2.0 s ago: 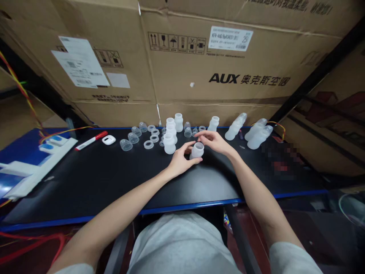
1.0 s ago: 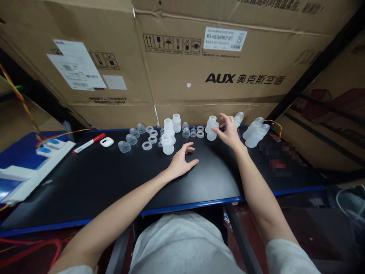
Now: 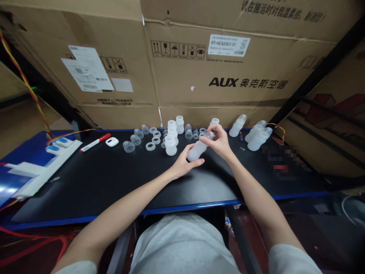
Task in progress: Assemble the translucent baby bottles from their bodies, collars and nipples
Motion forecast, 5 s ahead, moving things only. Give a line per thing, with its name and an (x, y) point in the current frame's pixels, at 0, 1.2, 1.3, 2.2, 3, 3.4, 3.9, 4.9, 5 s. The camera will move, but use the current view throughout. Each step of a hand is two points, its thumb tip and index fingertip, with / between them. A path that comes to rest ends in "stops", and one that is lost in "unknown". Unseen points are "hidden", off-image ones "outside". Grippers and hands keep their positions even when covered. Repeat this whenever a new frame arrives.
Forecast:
translucent baby bottle body: (196, 151) (189, 159) (189, 160) (192, 156) (190, 168) (201, 195) (196, 203) (151, 191) (144, 178)
clear dome bottle cap: (209, 137) (197, 140) (197, 142) (200, 153) (209, 163) (212, 196) (223, 188) (238, 176) (234, 159)
clear silicone nipple: hidden hidden hidden hidden hidden hidden hidden (166, 182) (154, 163)
translucent screw collar ring: (204, 142) (195, 147) (196, 148) hidden (201, 166) (208, 195) (189, 192) (158, 188) (150, 170)
left hand: (203, 160)/(198, 146) (196, 154)/(198, 152) (196, 155)/(199, 151) (203, 161)/(197, 151) (200, 177)/(196, 171) (198, 191)/(197, 193) (191, 204)/(195, 200) (160, 198)/(158, 197) (156, 182)/(151, 181)
right hand: (200, 137)/(207, 132) (200, 139)/(198, 130) (198, 141)/(197, 134) (193, 140)/(206, 152) (200, 172)/(197, 151) (206, 219)/(220, 210) (210, 207)/(202, 193) (235, 177)/(237, 176) (226, 168)/(232, 158)

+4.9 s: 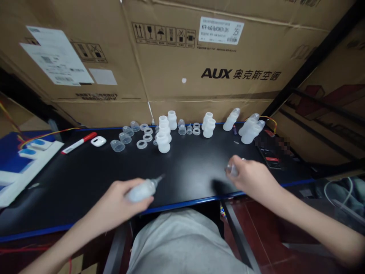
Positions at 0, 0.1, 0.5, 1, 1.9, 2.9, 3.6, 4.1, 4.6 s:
translucent baby bottle body: (140, 192) (132, 179) (144, 138) (157, 154) (164, 157) (171, 162) (167, 156) (173, 158) (173, 159)
clear dome bottle cap: (232, 169) (228, 153) (188, 141) (179, 134) stops
clear silicone nipple: (159, 180) (145, 160) (142, 117) (161, 147) (169, 154) (199, 126) (189, 135) stops
translucent screw collar ring: (151, 186) (141, 168) (141, 125) (158, 149) (166, 156) (175, 159) (168, 153) (172, 152) (174, 154)
left hand: (153, 196)/(151, 195) (148, 180)/(143, 180) (151, 127)/(150, 127) (165, 154)/(166, 146) (172, 160)/(173, 154) (182, 161)/(177, 158) (177, 158)/(175, 149) (181, 163)/(178, 151) (181, 166)/(178, 159)
right hand: (229, 170)/(230, 169) (220, 161)/(226, 151) (191, 145)/(185, 137) (183, 135)/(185, 133) (167, 156)/(167, 150) (201, 120)/(194, 122) (190, 137)/(190, 127) (189, 135)/(190, 127) (168, 164)/(166, 147)

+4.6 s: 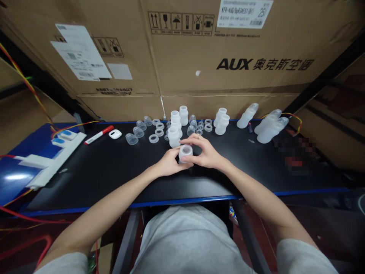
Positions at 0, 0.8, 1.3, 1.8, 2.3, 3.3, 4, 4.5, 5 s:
translucent baby bottle body: (185, 156) (184, 157) (185, 157) (185, 157) (185, 157) (222, 131) stops
translucent screw collar ring: (186, 151) (185, 151) (216, 128) (209, 133) stops
translucent baby bottle body: (245, 119) (245, 119) (245, 119) (245, 119) (245, 119) (245, 119) (252, 114) (197, 155) (193, 152)
clear dome bottle cap: (253, 108) (253, 108) (253, 108) (253, 108) (253, 108) (253, 108) (265, 104) (179, 150) (176, 149)
translucent screw collar ring: hidden hidden hidden hidden hidden hidden (260, 109) (186, 152) (182, 150)
left hand: (192, 164)/(190, 157) (192, 165)/(189, 157) (193, 164)/(190, 154) (193, 166)/(191, 149) (190, 167)/(185, 156) (190, 167)/(188, 155) (190, 167)/(189, 155) (182, 158)/(180, 137) (178, 143)/(170, 155)
right hand: (180, 161)/(178, 144) (192, 158)/(187, 134) (206, 130)/(211, 120) (207, 134)/(209, 133) (188, 165)/(184, 148) (224, 123)/(228, 115) (252, 110)/(270, 103) (193, 163)/(186, 151) (186, 159)/(182, 144)

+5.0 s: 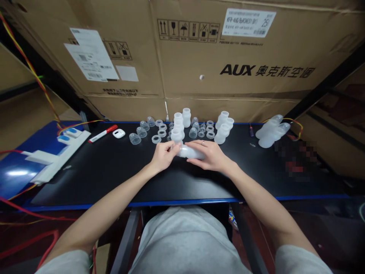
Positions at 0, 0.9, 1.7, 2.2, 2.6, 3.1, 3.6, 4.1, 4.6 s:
translucent baby bottle body: (194, 154) (187, 162) (183, 161) (159, 164) (169, 157) (176, 159) stops
clear dome bottle cap: (179, 150) (181, 140) (193, 157) (238, 126) (203, 135) (192, 140) (187, 141) stops
clear silicone nipple: hidden hidden hidden (187, 156) (178, 141) (180, 148) (181, 149) (189, 156) (191, 154)
translucent screw collar ring: (184, 151) (184, 150) (189, 160) (178, 159) (177, 145) (180, 151) (181, 151) (187, 157) (187, 154)
left hand: (181, 144)/(172, 155) (184, 160)/(189, 145) (188, 165)/(187, 164) (174, 164)/(177, 164) (172, 155)/(180, 149) (180, 162)/(183, 150) (182, 163)/(185, 152) (185, 165)/(186, 155) (185, 160)/(187, 152)
right hand: (188, 161)/(184, 145) (190, 157)/(181, 136) (193, 156)/(190, 155) (226, 122)/(226, 123) (201, 140)/(200, 129) (194, 147)/(190, 129) (191, 144)/(186, 142) (186, 153)/(195, 159) (190, 148)/(195, 160)

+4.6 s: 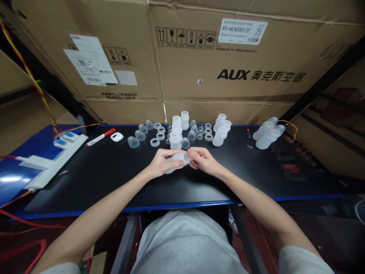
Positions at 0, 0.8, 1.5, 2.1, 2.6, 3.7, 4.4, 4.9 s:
translucent baby bottle body: (176, 162) (169, 154) (171, 157) (172, 158) (177, 158) (167, 168) (170, 165) (175, 166)
clear silicone nipple: (190, 157) (199, 139) (201, 141) (200, 141) stops
translucent screw collar ring: (186, 158) (176, 144) (180, 148) (181, 149) (186, 155) (184, 160) (207, 141) hidden
left hand: (184, 163)/(186, 155) (177, 147)/(178, 143) (181, 152)/(182, 147) (182, 153)/(182, 147) (186, 160)/(185, 151) (180, 150)/(184, 166) (180, 154)/(186, 163) (178, 159)/(187, 149)
right hand: (188, 151)/(193, 163) (195, 143)/(199, 143) (203, 144)/(201, 139) (201, 143)/(200, 139) (194, 142)/(192, 143) (182, 170)/(183, 157) (205, 146)/(207, 139) (194, 147)/(192, 144)

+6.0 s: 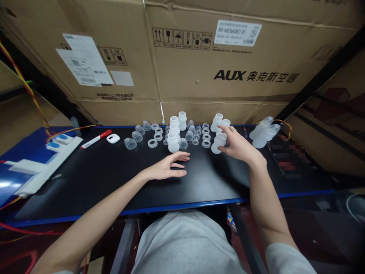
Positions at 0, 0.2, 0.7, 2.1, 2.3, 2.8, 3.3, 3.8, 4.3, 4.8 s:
capped translucent baby bottle: (266, 136) (266, 136) (272, 130) (181, 152) (181, 152) (184, 156) (184, 160) (184, 164) stops
left hand: (185, 174)/(191, 156) (185, 174)/(190, 156) (186, 174)/(191, 157) (174, 148)/(176, 158) (174, 147)/(177, 158) (181, 163)/(180, 153) (182, 167)/(181, 155) (178, 168)/(181, 165) (180, 170)/(183, 168) (181, 174)/(186, 167)
right hand: (220, 148)/(216, 126) (227, 128)/(230, 117) (264, 125)/(275, 124) (195, 151)/(194, 141) (196, 152)/(193, 142) (198, 140)/(205, 159) (197, 158)/(195, 153) (192, 163)/(190, 163) (196, 163)/(190, 163) (199, 162)/(192, 160)

